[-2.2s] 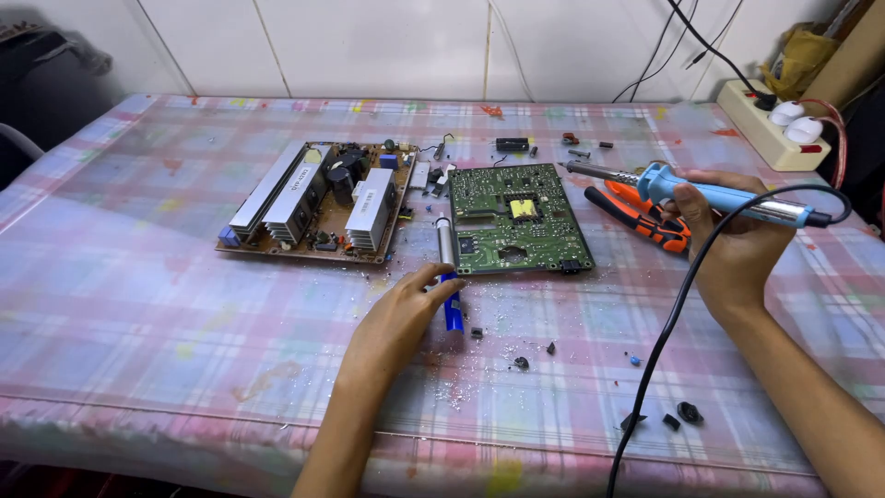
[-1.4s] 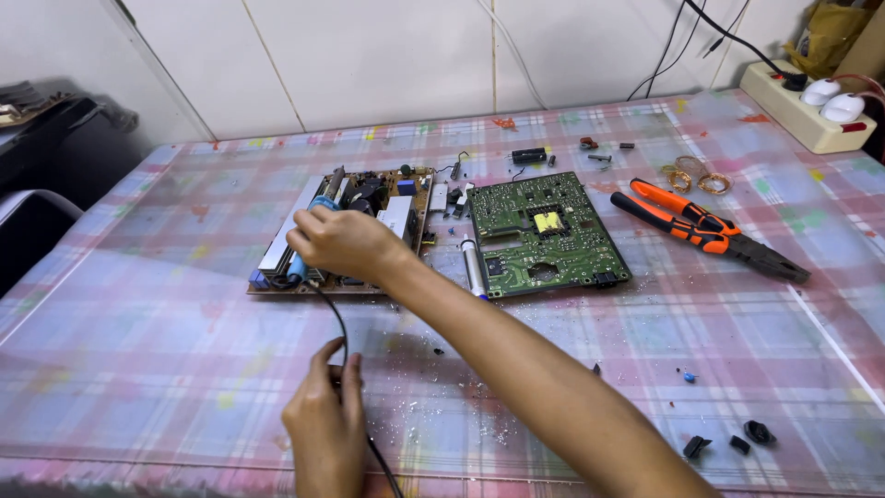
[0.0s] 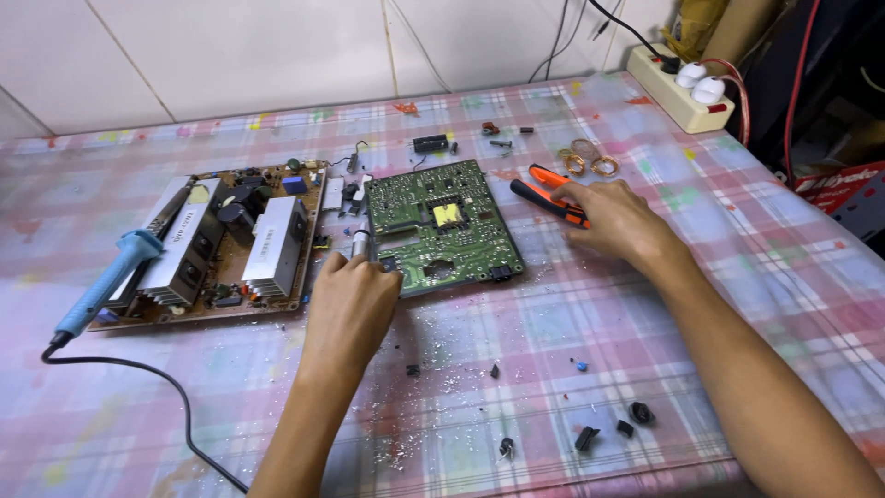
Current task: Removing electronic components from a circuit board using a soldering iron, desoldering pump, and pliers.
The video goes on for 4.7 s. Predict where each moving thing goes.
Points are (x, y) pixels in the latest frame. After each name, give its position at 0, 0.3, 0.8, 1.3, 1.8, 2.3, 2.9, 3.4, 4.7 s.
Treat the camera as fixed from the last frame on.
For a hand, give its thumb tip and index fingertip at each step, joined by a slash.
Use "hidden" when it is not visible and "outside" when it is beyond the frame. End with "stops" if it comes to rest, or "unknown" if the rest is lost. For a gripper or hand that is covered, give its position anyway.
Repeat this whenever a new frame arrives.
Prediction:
blue and silver desoldering pump: (359, 249) (359, 249) (359, 249) (359, 249) (359, 249) (359, 249) (359, 249) (359, 249) (431, 146)
orange and black pliers: (574, 208) (578, 203) (580, 202) (603, 166) (674, 134) (660, 129) (639, 142) (603, 163) (597, 170)
green and tan circuit board with yellow transformer: (440, 227) (449, 210) (485, 173) (484, 144) (478, 204) (507, 279) (521, 279) stops
round black ferrite cap: (640, 412) (640, 412) (640, 412) (640, 412) (640, 412) (640, 412) (632, 411) hidden (403, 280)
left hand: (383, 296)/(389, 300) (384, 264)/(383, 271) (426, 192)/(437, 191) (428, 58)/(440, 55) (386, 97)/(391, 93) (425, 205)/(430, 196) (653, 447)/(649, 423) (409, 372)/(443, 375) (425, 136)/(421, 122)
right hand: (567, 232)/(559, 197) (552, 238)/(537, 203) (564, 228)/(564, 195) (586, 185)/(593, 172) (682, 111)/(665, 112) (643, 133)/(644, 76) (647, 149)/(642, 87) (586, 171)/(570, 104) (590, 161)/(599, 100)

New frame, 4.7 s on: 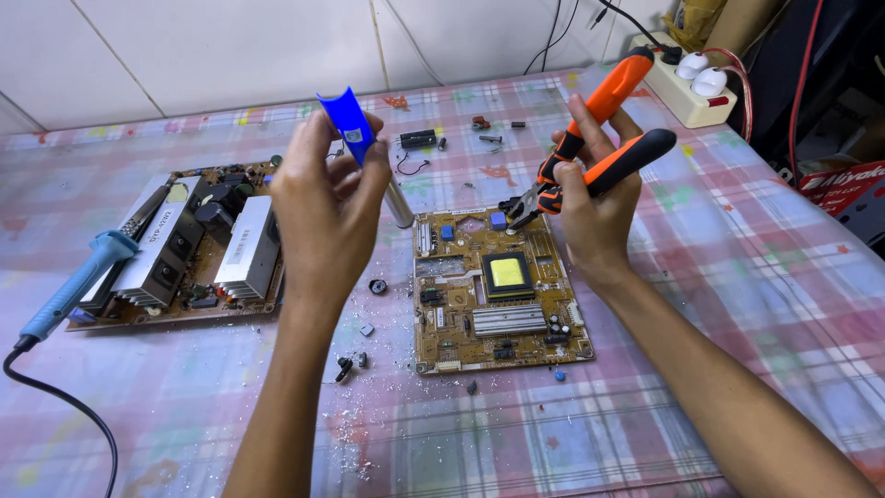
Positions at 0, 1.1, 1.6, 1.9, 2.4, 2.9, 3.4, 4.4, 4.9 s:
blue and silver desoldering pump: (371, 155) (441, 195) (450, 208) (450, 203) (449, 212) (465, 218) (474, 215) (478, 214) (448, 205)
orange and black pliers: (564, 177) (564, 179) (510, 208) (570, 177) (602, 182) (556, 180) (594, 180) (549, 172) (570, 167)
left hand: (382, 140)/(377, 125) (466, 192)/(451, 181) (479, 209)/(464, 198) (474, 205)/(460, 191) (473, 214)/(458, 206) (490, 221)/(475, 210) (497, 218)/(487, 206) (500, 218)/(488, 201) (475, 206)/(467, 192)
right hand: (568, 164)/(577, 99) (559, 168)/(589, 104) (485, 208)/(483, 154) (574, 155)/(607, 84) (609, 161)/(651, 117) (555, 165)/(569, 97) (605, 157)/(648, 108) (551, 171)/(526, 90) (534, 145)/(531, 134)

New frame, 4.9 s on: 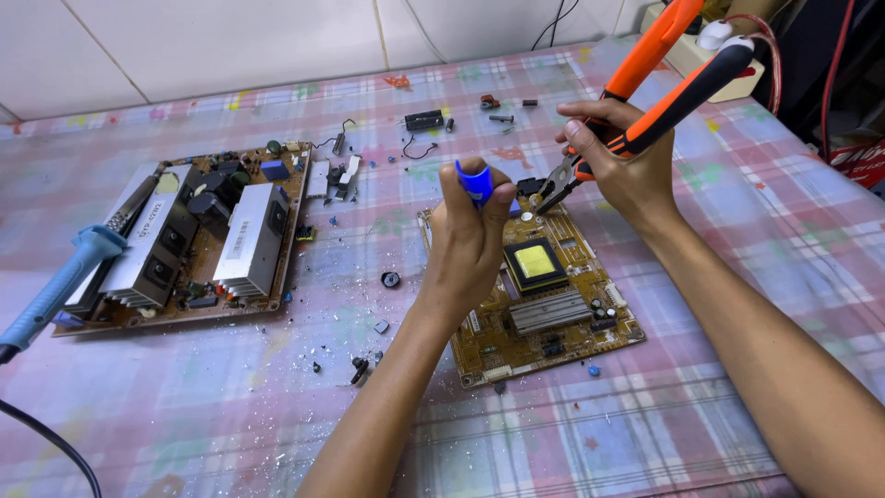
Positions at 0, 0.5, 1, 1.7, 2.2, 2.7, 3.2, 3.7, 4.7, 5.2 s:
blue and silver desoldering pump: (477, 188) (477, 184) (497, 198) (498, 198) (500, 201) (491, 197) (493, 201) (482, 198) (453, 200) (451, 197)
orange and black pliers: (602, 145) (605, 132) (579, 106) (580, 116) (561, 131) (586, 128) (602, 146) (586, 152) (576, 146) (569, 150)
left hand: (506, 189)/(495, 174) (504, 177)/(504, 186) (524, 197)/(513, 194) (524, 200)/(513, 195) (525, 202)/(513, 197) (519, 199)/(509, 195) (520, 201)/(509, 197) (511, 196)/(499, 194) (476, 186)/(469, 183) (474, 183)/(467, 182)
right hand: (562, 122)/(558, 109) (572, 104)/(564, 104) (551, 82)/(547, 96) (551, 83)/(555, 96) (542, 115)/(523, 75) (579, 112)/(556, 86) (603, 125)/(594, 102) (578, 130)/(573, 109) (580, 154)/(536, 70) (560, 151)/(524, 82)

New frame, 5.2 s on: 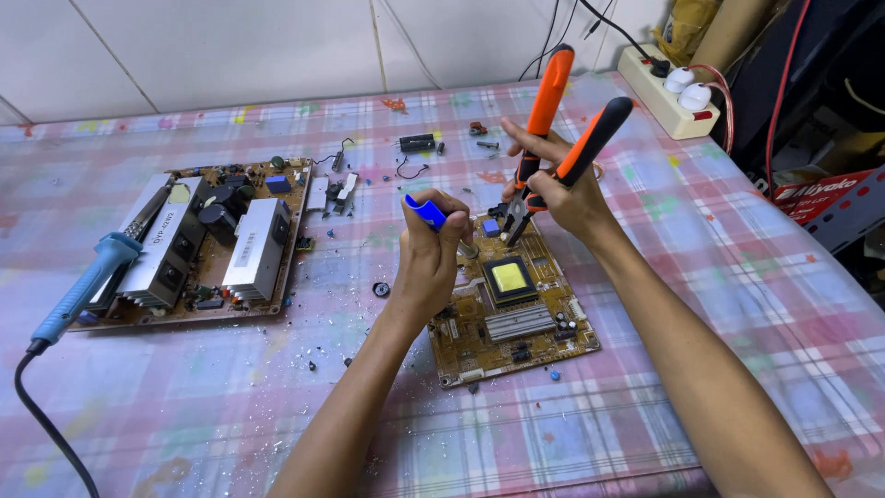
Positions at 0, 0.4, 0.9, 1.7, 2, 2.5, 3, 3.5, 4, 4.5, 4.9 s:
blue and silver desoldering pump: (437, 221) (436, 220) (436, 220) (421, 207) (438, 208) (417, 198) (410, 195) (468, 225) (466, 228) (424, 212) (446, 220)
orange and black pliers: (539, 183) (599, 147) (561, 171) (532, 181) (530, 182) (525, 182) (521, 183) (517, 179) (525, 179) (520, 191) (527, 181)
green and tan circuit board with yellow transformer: (502, 290) (502, 290) (502, 290) (502, 290) (502, 290) (502, 290) (502, 290) (502, 290) (502, 290) (459, 302) (452, 322)
left hand: (456, 211)/(451, 209) (454, 211)/(448, 209) (454, 211)/(448, 209) (436, 196)/(436, 200) (460, 206)/(450, 208) (434, 198)/(421, 206) (430, 195)/(419, 201) (492, 234)/(479, 224) (484, 251)/(482, 229) (445, 219)/(432, 200) (464, 231)/(457, 210)
right hand: (532, 182)/(503, 124) (590, 150)/(625, 67) (560, 172)/(567, 71) (523, 189)/(545, 75) (511, 178)/(545, 74) (516, 179)/(535, 74) (516, 187)/(539, 72) (482, 194)/(511, 82) (509, 185)/(532, 76) (505, 202)/(506, 83) (522, 186)/(559, 62)

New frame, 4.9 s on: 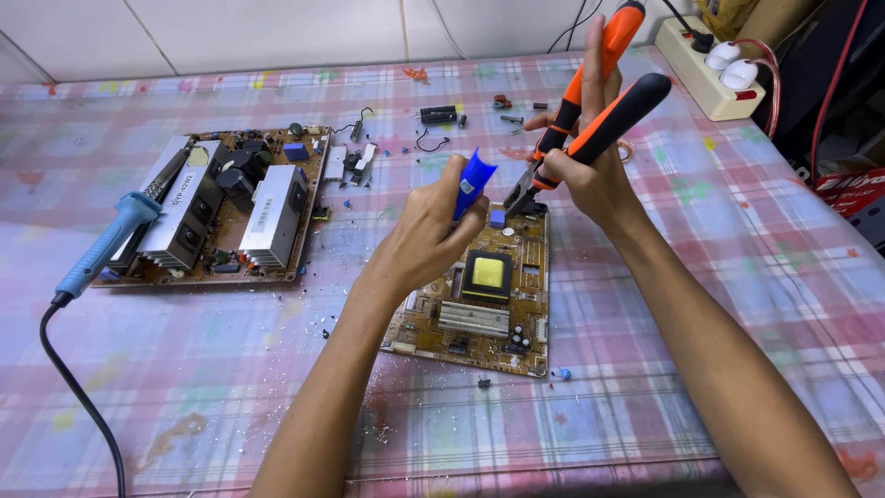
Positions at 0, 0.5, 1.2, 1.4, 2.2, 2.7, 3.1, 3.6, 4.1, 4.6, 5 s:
blue and silver desoldering pump: (467, 194) (462, 190) (441, 182) (441, 183) (436, 184) (431, 185) (428, 182) (427, 181) (425, 180) (421, 180) (432, 187)
orange and black pliers: (556, 155) (538, 152) (524, 173) (516, 185) (497, 172) (488, 156) (491, 168) (504, 189) (485, 181) (486, 174) (504, 172)
left hand: (485, 206)/(479, 183) (482, 198)/(466, 153) (464, 180)/(452, 178) (465, 181)/(452, 179) (460, 184)/(447, 180) (453, 186)/(443, 175) (451, 182)/(436, 183) (451, 184)/(434, 186) (447, 182)/(430, 186) (443, 180)/(431, 178) (454, 190)/(443, 181)
right hand: (549, 161)/(601, 24) (545, 146)/(564, 25) (525, 185)/(484, 90) (498, 199)/(473, 119) (475, 183)/(475, 173) (472, 169)/(473, 153) (466, 185)/(502, 91) (494, 199)/(495, 97) (455, 181)/(452, 139) (452, 162)/(496, 88) (487, 138)/(492, 118)

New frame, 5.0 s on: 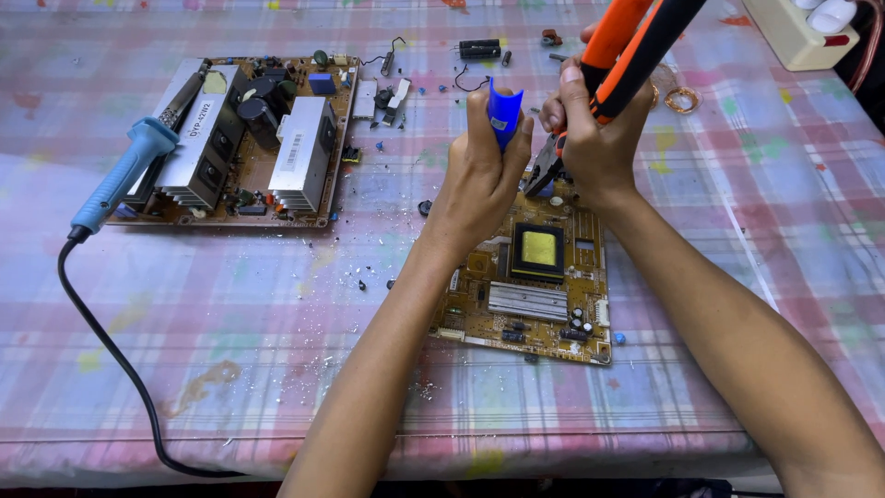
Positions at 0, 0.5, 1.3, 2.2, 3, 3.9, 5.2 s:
blue and silver desoldering pump: (503, 125) (502, 124) (487, 114) (484, 122) (501, 120) (497, 116) (482, 117)
orange and black pliers: (584, 111) (597, 116) (558, 111) (595, 110) (597, 107) (575, 103) (562, 75)
left hand: (530, 128)/(516, 117) (529, 127)/(513, 120) (518, 123)/(486, 75) (518, 125)/(497, 117) (531, 122)/(511, 123) (528, 119)/(508, 117) (517, 113)/(515, 117)
right hand: (568, 68)/(578, 42) (594, 73)/(612, 32) (523, 119)/(534, 94) (588, 67)/(603, 30) (593, 62)/(600, 43) (555, 66)/(601, 15) (542, 55)/outside

